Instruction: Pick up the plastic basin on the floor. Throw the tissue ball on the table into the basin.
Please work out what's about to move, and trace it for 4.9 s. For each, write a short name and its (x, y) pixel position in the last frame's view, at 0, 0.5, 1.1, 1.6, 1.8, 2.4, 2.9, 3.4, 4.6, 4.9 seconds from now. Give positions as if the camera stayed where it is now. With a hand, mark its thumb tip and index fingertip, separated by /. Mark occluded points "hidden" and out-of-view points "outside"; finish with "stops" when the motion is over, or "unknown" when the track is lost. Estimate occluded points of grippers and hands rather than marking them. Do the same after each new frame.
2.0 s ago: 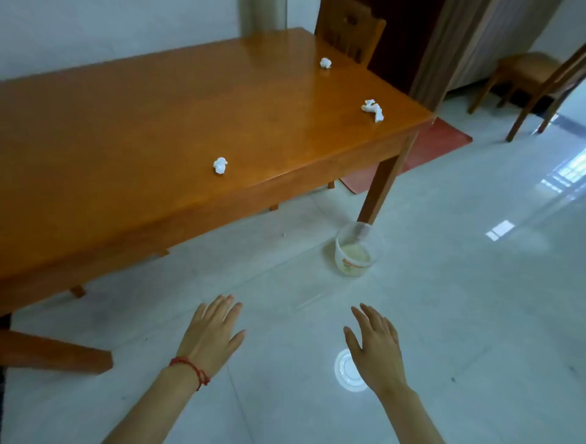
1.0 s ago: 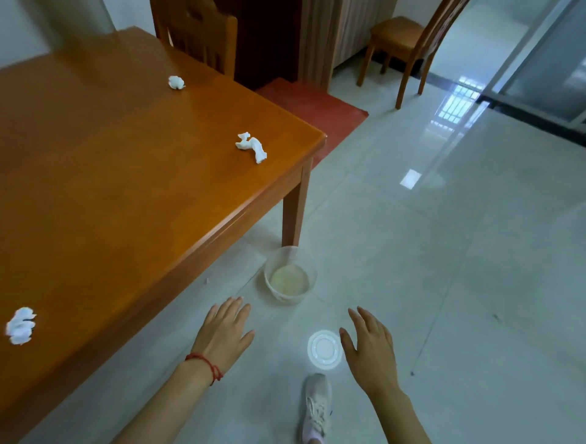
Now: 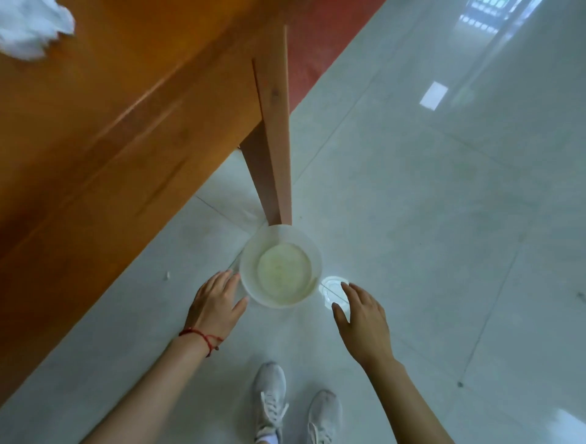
translucent plastic basin: (281, 266) (281, 266) (288, 273) (321, 293) (347, 302) (479, 318) (527, 246) (405, 291) (314, 270) (317, 266)
long twisted white tissue: (29, 24) (29, 24) (29, 24) (29, 24) (29, 24) (29, 24) (29, 24) (29, 24) (29, 24) (9, 10)
left hand: (247, 300)/(235, 291) (247, 274)/(240, 265) (246, 282)/(247, 267) (263, 302)/(265, 271) (274, 310)/(275, 273) (362, 325)/(335, 229) (470, 353)/(372, 283) outside/(235, 420) outside/(149, 433) outside/(145, 418)
right hand: (335, 302)/(342, 280) (318, 275)/(329, 261) (328, 283)/(326, 270) (383, 306)/(379, 286) (431, 324)/(427, 293) outside outside outside/(563, 105) outside outside

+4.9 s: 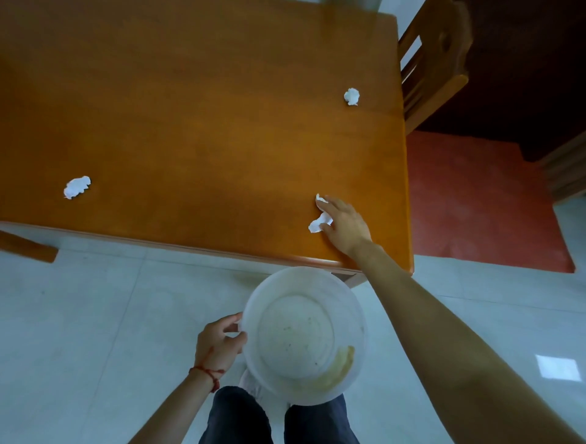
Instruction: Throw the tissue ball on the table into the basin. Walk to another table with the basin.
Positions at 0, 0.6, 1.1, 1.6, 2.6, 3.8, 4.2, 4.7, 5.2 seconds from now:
translucent plastic basin: (303, 335) (299, 335) (312, 352) (375, 442) outside outside (568, 244) (533, 179) (509, 157)
long twisted white tissue: (321, 216) (317, 292) (330, 335) outside outside outside (581, 235) (541, 168) (508, 143)
left hand: (244, 333)/(246, 312) (243, 331)/(242, 311) (259, 336)/(263, 317) (325, 390)/(333, 362) outside (564, 302)/(548, 282) (518, 240)/(506, 225) (500, 180)/(484, 173) (479, 179)/(463, 176)
right hand: (322, 221)/(320, 198) (313, 293)/(316, 280) (361, 368)/(381, 350) outside outside outside outside (580, 181)/(576, 179) (544, 138)/(533, 135)

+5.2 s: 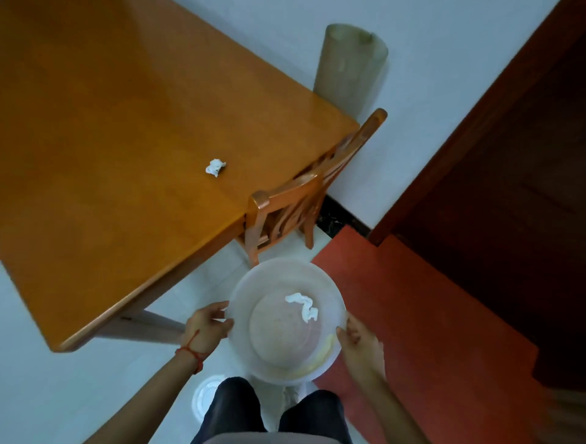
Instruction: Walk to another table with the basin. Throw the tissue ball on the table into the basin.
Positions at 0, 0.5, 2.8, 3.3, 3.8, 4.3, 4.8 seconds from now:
translucent plastic basin: (287, 321) (250, 312) (223, 308) (226, 305) (223, 307) (216, 321) (192, 390)
long twisted white tissue: (304, 306) (262, 293) (224, 284) (227, 282) (225, 283) (221, 298) (190, 360)
small round white tissue ball: (215, 167) (215, 167) (215, 167) (215, 179) (216, 295) (197, 349) (181, 414)
left hand: (234, 319)/(234, 305) (198, 327)/(196, 314) (167, 340)/(163, 324) (172, 337)/(166, 323) (173, 335)/(166, 322) (167, 367)/(157, 355) outside
right hand: (340, 329)/(331, 317) (300, 301)/(297, 285) unknown

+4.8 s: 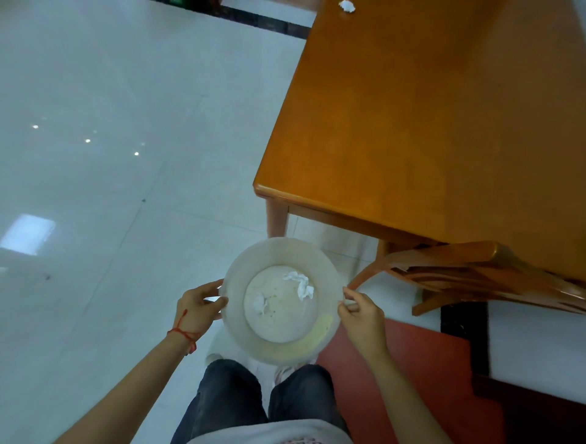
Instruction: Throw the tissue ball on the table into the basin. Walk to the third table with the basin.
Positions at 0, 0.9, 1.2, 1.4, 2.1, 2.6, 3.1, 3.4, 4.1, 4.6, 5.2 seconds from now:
translucent plastic basin: (282, 301) (137, 286) (138, 229) (137, 193) (146, 89) (201, 37) outside outside outside outside (283, 11)
long twisted white tissue: (300, 284) (156, 267) (156, 211) (155, 178) (162, 81) (214, 30) outside outside (282, 2) (288, 4) (291, 16)
small round white tissue ball: (260, 303) (101, 294) (105, 230) (104, 191) (121, 79) (181, 26) outside outside outside outside outside
left hand: (226, 299)/(226, 281) (72, 293)/(76, 274) (79, 229)/(82, 215) (81, 192)/(85, 181) (104, 78)/(110, 72) (165, 24)/(170, 22) outside outside outside outside outside
right hand: (341, 304)/(340, 287) (195, 274)/(197, 259) (191, 221)/(197, 209) (187, 187)/(195, 177) (187, 93)/(196, 89) (236, 41)/(244, 38) (256, 6)/(265, 7) outside (281, 11)/(288, 14) (277, 12)/(284, 20) (286, 11)/(291, 25)

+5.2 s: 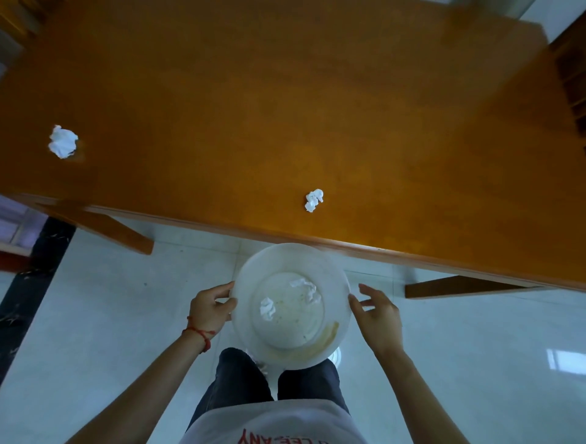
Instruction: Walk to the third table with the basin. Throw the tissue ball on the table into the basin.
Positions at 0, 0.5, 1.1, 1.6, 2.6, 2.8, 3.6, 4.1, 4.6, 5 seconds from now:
translucent plastic basin: (291, 306) (295, 307) (293, 308) (283, 314) outside outside outside outside outside outside
long twisted white tissue: (308, 289) (311, 288) (312, 292) (300, 293) outside outside outside outside outside outside
small round white tissue ball: (267, 308) (272, 306) (272, 309) (261, 324) outside outside outside outside outside outside
oblong crumpled white tissue ball: (314, 200) (314, 200) (308, 262) (309, 318) outside outside outside outside outside outside
left hand: (236, 299)/(238, 281) (236, 302)/(242, 283) (239, 303)/(243, 287) (224, 324)/(223, 308) outside outside outside outside outside outside
right hand: (349, 294)/(357, 284) (309, 198)/(318, 176) (301, 263)/(302, 253) (320, 287)/(326, 266) (140, 433)/(132, 418) outside outside outside outside outside

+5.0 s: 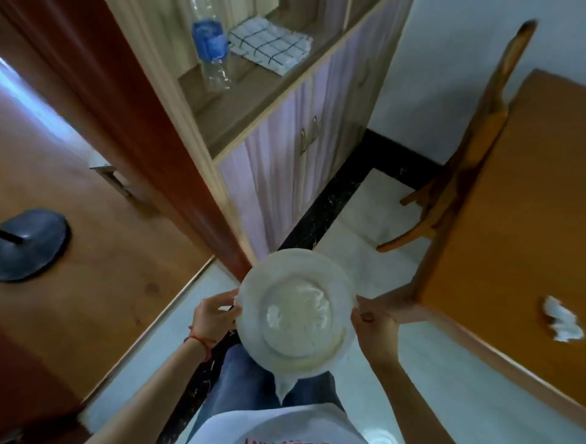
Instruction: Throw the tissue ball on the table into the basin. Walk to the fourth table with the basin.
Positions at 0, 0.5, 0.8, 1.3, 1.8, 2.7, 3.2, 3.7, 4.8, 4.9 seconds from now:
translucent plastic basin: (296, 313) (324, 241) (340, 231) (362, 221) (379, 214) (384, 217) (384, 217) (384, 218) (380, 213) (380, 211)
long twisted white tissue: (316, 296) (347, 237) (365, 232) (385, 229) (396, 228) (397, 232) (399, 232) (399, 233) (395, 228) (395, 226)
small round white tissue ball: (273, 317) (307, 233) (327, 222) (351, 209) (372, 200) (376, 201) (378, 201) (378, 202) (369, 200) (368, 200)
oblong crumpled white tissue ball: (321, 321) (341, 256) (355, 248) (372, 241) (380, 233) stops
large crumpled white tissue ball: (562, 320) (562, 320) (562, 320) (562, 320) (562, 320) (562, 320) (553, 311) (539, 308) (392, 205) (391, 203)
left hand: (242, 309)/(246, 294) (286, 217)/(297, 211) (307, 202)/(316, 197) (338, 186)/(345, 180) (369, 176)/(378, 175) (380, 176)/(390, 176) (381, 175)/(392, 176) (380, 176)/(391, 177) (368, 174)/(377, 173) (365, 172)/(373, 171)
right hand: (356, 309)/(353, 298) (373, 264)/(371, 260) (385, 255)/(389, 252) (396, 257)/(402, 254) (400, 254)/(408, 254) (450, 262)/(461, 269) (544, 287)/(577, 307) (538, 296)/(537, 294) (413, 217)/(430, 220) (418, 226)/(435, 228)

